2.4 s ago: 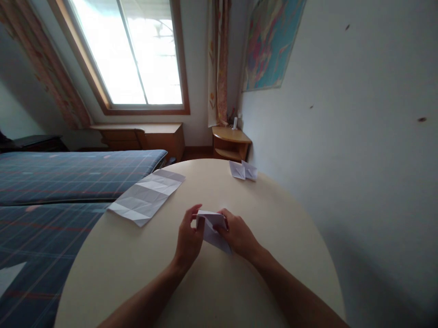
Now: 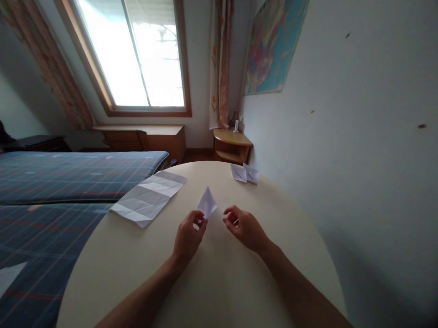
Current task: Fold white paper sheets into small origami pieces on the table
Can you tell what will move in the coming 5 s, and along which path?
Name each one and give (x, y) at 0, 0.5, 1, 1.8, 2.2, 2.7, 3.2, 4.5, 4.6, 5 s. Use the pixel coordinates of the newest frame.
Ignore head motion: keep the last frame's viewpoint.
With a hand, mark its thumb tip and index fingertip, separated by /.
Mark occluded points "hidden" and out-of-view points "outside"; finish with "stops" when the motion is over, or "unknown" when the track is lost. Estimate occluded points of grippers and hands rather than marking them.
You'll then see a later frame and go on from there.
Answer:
white origami paper boat: (207, 204) (206, 206) (218, 180) (225, 171) stops
creased white paper sheet: (149, 198) (149, 198) (149, 198) (149, 198) (149, 198) (149, 195) (150, 194) (213, 217) (224, 226) (221, 238)
left hand: (206, 220)/(204, 217) (197, 218)/(199, 212) (198, 224)/(199, 214) (198, 224)/(199, 214) (197, 222)/(197, 211) (162, 206)/(158, 197) (161, 206)/(155, 203) (213, 247)/(215, 252) (216, 257)/(218, 262) (206, 234)/(207, 217)
right hand: (225, 221)/(224, 217) (215, 228)/(209, 221) (225, 194)/(225, 194) (231, 180)/(232, 180) (227, 184)/(229, 173) (229, 208)/(232, 195) (232, 214)/(233, 204) (230, 209)/(227, 207) (224, 216)/(223, 208) (214, 235)/(211, 220)

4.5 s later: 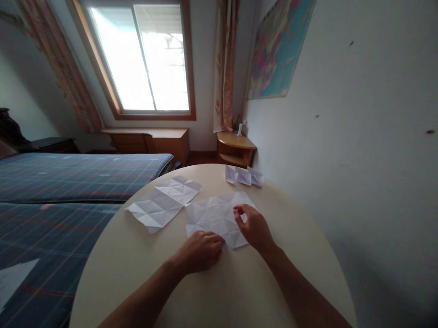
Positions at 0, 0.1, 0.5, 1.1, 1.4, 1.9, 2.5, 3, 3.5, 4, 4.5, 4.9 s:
creased white paper sheet: (219, 220) (230, 228) (226, 241) (227, 242) (228, 239) (226, 236) (226, 235) (228, 234) (227, 234) (226, 234) (224, 234) (222, 234)
left hand: (219, 250)/(221, 254) (222, 259)/(224, 264) (212, 236)/(212, 219) (214, 231)/(213, 214) (209, 226)/(208, 211) (213, 229)/(211, 214) (208, 224)/(205, 210) (210, 226)/(210, 211) (214, 230)/(213, 214) (211, 229)/(212, 214) (212, 230)/(212, 214) (207, 223)/(204, 210)
right hand: (236, 212)/(233, 210) (230, 219)/(228, 211) (220, 237)/(217, 223) (235, 217)/(242, 206) (220, 227)/(225, 211) (223, 221)/(230, 206) (240, 213)/(248, 201) (218, 227)/(221, 211) (243, 212)/(249, 201) (225, 231)/(228, 213) (225, 220)/(226, 206) (232, 210)/(236, 200)

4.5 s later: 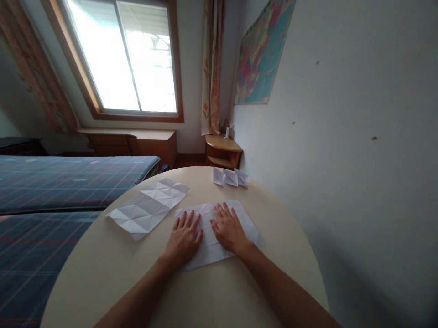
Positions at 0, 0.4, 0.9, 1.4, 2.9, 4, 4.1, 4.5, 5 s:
creased white paper sheet: (212, 234) (210, 234) (213, 234) (214, 233) (206, 232) (209, 218) (209, 217) (210, 222) (211, 232)
left hand: (201, 230)/(200, 215) (195, 224)/(192, 211) (195, 224)/(191, 210) (197, 229)/(198, 213) (201, 227)/(194, 207) (180, 208)/(180, 208) (182, 207)/(180, 208) (180, 209)/(177, 206) (202, 234)/(202, 218)
right hand: (213, 219)/(214, 206) (220, 210)/(224, 200) (209, 223)/(214, 209) (216, 217)/(219, 206) (207, 234)/(203, 216) (232, 205)/(230, 198) (231, 203)/(229, 202) (230, 209)/(232, 205) (216, 225)/(211, 211)

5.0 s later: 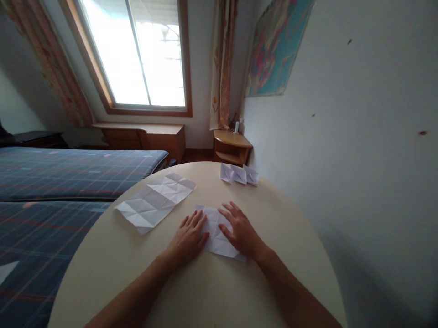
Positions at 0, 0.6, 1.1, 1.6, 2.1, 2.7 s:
left hand: (207, 233)/(207, 217) (205, 230)/(209, 214) (204, 233)/(214, 225) (205, 231)/(213, 225) (199, 230)/(211, 229) (215, 255)/(220, 242)
right hand: (221, 225)/(217, 210) (210, 236)/(213, 216) (231, 223)/(230, 214) (231, 220)/(227, 213) (230, 257)/(215, 228) (225, 236)/(219, 218)

